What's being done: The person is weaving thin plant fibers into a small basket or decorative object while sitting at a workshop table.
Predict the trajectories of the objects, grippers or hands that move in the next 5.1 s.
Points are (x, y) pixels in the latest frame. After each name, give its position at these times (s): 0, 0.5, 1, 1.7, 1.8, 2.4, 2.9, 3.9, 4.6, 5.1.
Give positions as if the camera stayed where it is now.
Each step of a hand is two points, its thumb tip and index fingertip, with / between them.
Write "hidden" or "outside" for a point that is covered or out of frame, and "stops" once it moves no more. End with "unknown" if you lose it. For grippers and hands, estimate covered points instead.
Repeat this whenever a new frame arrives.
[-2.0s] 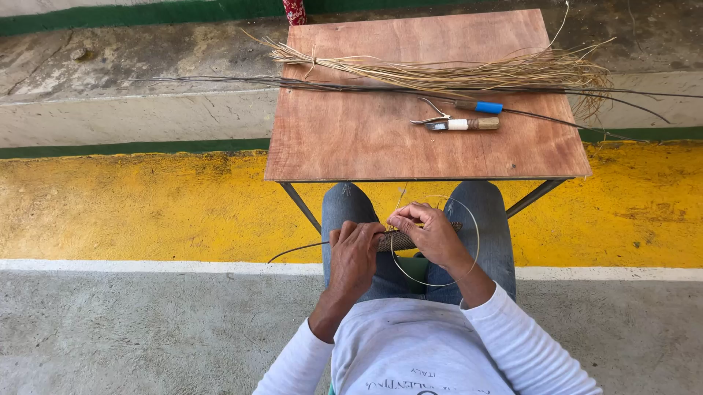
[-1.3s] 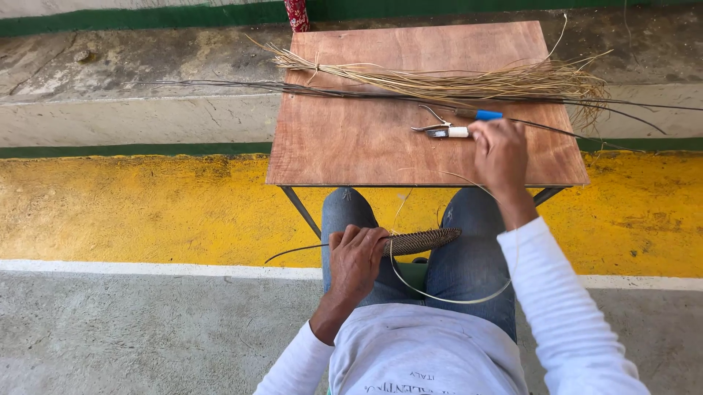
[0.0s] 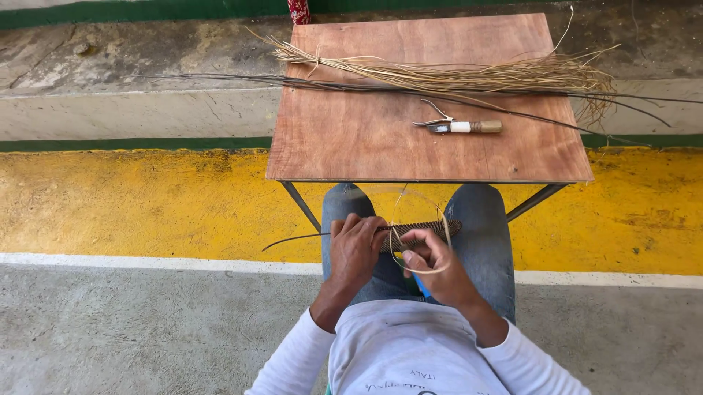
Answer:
awl with blue and wooden handle: (420, 281) (405, 286) (413, 287) (406, 292) (406, 292) (406, 284) (421, 266) (463, 291) hidden hidden
long pale weaving strand: (437, 267) (439, 320) (443, 320) (441, 330) (441, 329) (440, 331) (427, 318) (516, 272) hidden hidden
left hand: (386, 232)/(384, 224) (391, 240)/(387, 234) (390, 243)/(388, 234) (395, 243)/(390, 237) (395, 243)/(389, 239) (388, 246)/(386, 242) (384, 229)/(383, 224) (390, 236)/(390, 229) stops
right hand: (404, 255)/(403, 241) (399, 264)/(399, 254) (403, 267)/(397, 243) (400, 267)/(401, 252) (401, 267)/(401, 251) (400, 268)/(397, 255) (406, 264)/(408, 248) (443, 274)/(443, 268) unknown

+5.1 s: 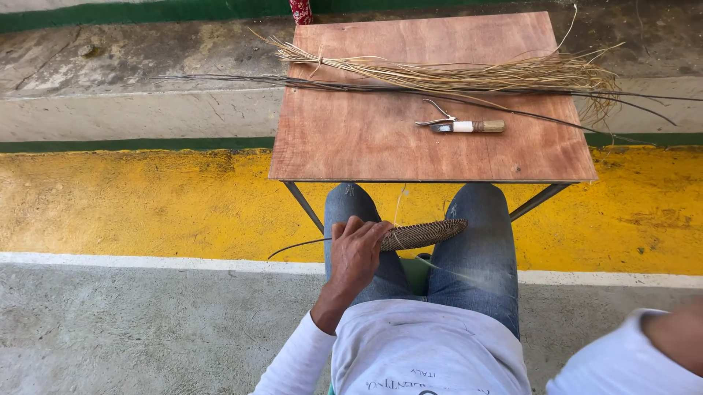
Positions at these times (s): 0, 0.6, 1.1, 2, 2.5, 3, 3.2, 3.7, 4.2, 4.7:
awl with blue and wooden handle: hidden (439, 212) (423, 222) (420, 218) (418, 221) (415, 221) (412, 221) (412, 213) (437, 240) (480, 290)
long pale weaving strand: hidden (467, 284) (392, 296) (467, 305) (485, 286) (401, 308) (396, 309) (388, 268) (391, 199) (498, 207)
left hand: (383, 237)/(390, 225) (386, 240)/(390, 228) (387, 241)/(391, 229) (389, 242)/(387, 233) (390, 244)/(386, 236) (389, 242)/(388, 232) (389, 240)/(390, 232) (386, 229)/(386, 222) (386, 228)/(388, 223) (386, 223)/(388, 221)

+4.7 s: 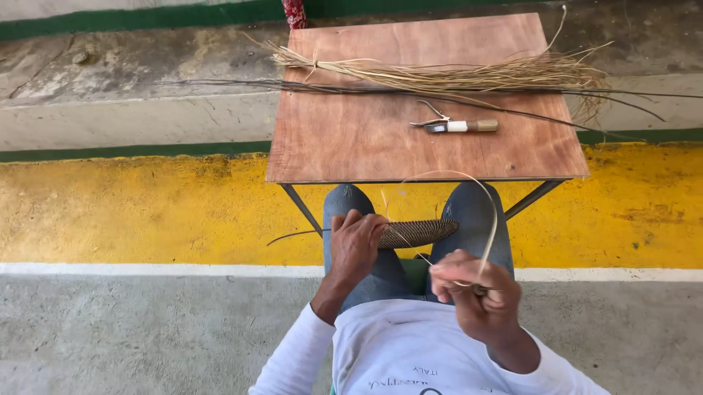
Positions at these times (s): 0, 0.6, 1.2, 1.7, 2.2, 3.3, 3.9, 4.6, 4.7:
awl with blue and wooden handle: (477, 290) (488, 285) (412, 218) (416, 228) (432, 253) (426, 247) (424, 207) stops
long pale weaving strand: (491, 208) (484, 281) (388, 139) (367, 129) (373, 134) (408, 270) (453, 263) (481, 268) (481, 268)
left hand: (383, 228)/(385, 225) (385, 231)/(385, 227) (382, 228)/(386, 220) (373, 223)/(387, 211) (383, 218)/(392, 208) (385, 235)/(396, 221) (382, 232)/(384, 224) stops
right hand: (444, 281)/(439, 275) (500, 270)/(478, 247) (394, 212)/(394, 207) (396, 216)/(398, 205) (407, 237)/(409, 228) (407, 203)/(392, 200) (400, 201)/(399, 200) (396, 208)/(394, 204) (396, 209)/(394, 205)

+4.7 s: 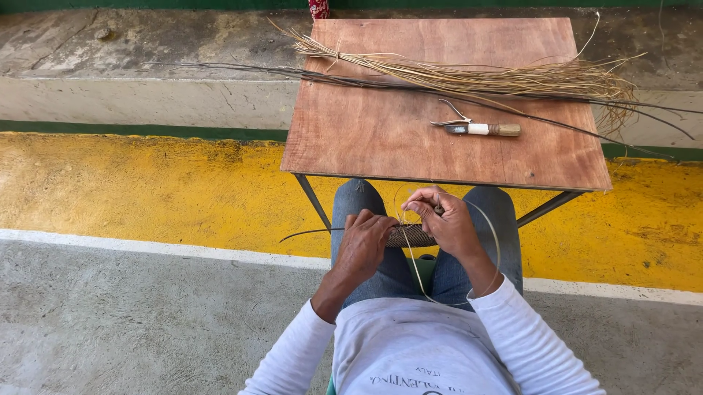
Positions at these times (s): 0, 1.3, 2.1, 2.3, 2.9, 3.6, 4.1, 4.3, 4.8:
awl with blue and wooden handle: (438, 210) (432, 215) (434, 216) hidden hidden hidden (441, 205) (440, 195) hidden
long pale weaving strand: (494, 272) (406, 181) (442, 179) (445, 225) (484, 194) (494, 228) (433, 130) (459, 113) (454, 128)
left hand: (392, 231)/(397, 223) (390, 218)/(395, 213) (389, 228)/(406, 216) (390, 228)/(405, 215) (385, 224)/(401, 214) (396, 216)/(404, 210) (409, 219)/(414, 209) (401, 228)/(423, 204) (404, 217)/(417, 201)
right hand: (411, 206)/(409, 202) (410, 214)/(412, 203) (417, 208)/(419, 201) (411, 243)/(403, 233) (448, 249)/(434, 247) (410, 228)/(411, 218) (420, 201)/(422, 196) (419, 190)/(420, 186) (411, 226)/(419, 215)

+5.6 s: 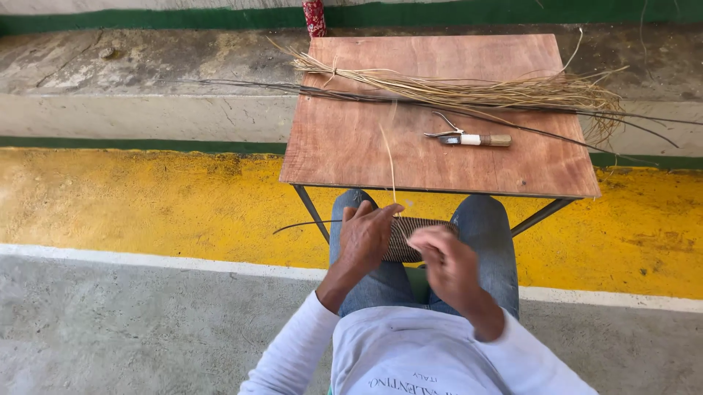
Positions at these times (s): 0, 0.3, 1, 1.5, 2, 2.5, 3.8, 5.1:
awl with blue and wooden handle: hidden hidden (423, 216) (425, 217) (425, 217) (426, 216) (430, 239) hidden
long pale weaving strand: (389, 154) (515, 305) (482, 278) (487, 268) (492, 268) (487, 267) (428, 190) (418, 192)
left hand: (392, 223)/(401, 207) (393, 224)/(404, 206) (387, 233)/(387, 195) (388, 234)/(390, 199) (388, 232)/(392, 204) (389, 232)/(394, 206) (388, 229)/(379, 219) (400, 221)/(402, 217)
right hand: (434, 246)/(431, 240) (499, 253)/(487, 243) (400, 210)/(401, 206) (402, 211)/(402, 209) (403, 212)/(402, 207) (402, 214)/(401, 212) (408, 233)/(411, 228) (411, 209)/(414, 206)

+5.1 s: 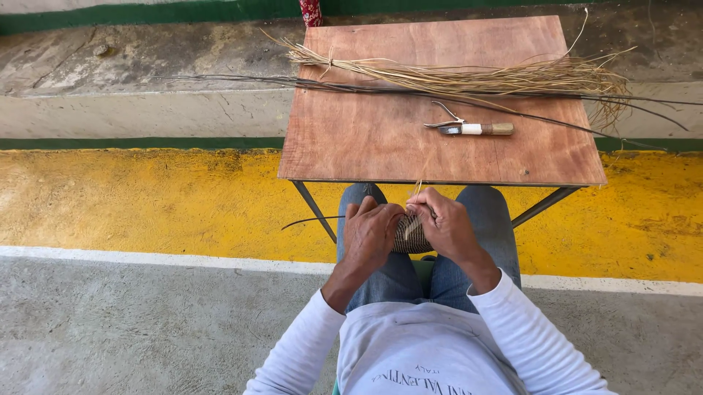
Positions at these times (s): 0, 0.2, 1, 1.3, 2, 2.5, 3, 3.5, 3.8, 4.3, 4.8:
awl with blue and wooden handle: hidden hidden hidden hidden hidden hidden hidden (533, 275) (423, 200) (432, 236) (433, 237)
long pale weaving strand: (418, 187) (424, 154) (443, 191) (435, 182) (559, 194) (531, 188) (504, 149) (383, 302) (396, 257) (450, 225) (454, 191)
left hand: (400, 217)/(402, 213) (399, 218)/(406, 210) (396, 219)/(408, 208) (395, 219)/(406, 206) (395, 205)/(399, 191) (380, 201)/(379, 200) (386, 200)/(384, 201) (384, 203)/(382, 204) (385, 207)/(382, 206) stops
right hand: (411, 205)/(414, 201) (408, 198)/(411, 196) (417, 225)/(416, 222) (406, 227)/(403, 226) (427, 215)/(428, 208) (408, 209)/(412, 198) (401, 213)/(400, 206) (490, 222)/(487, 213) (398, 191)/(395, 186) (402, 191)/(400, 189) (400, 195)/(400, 192)

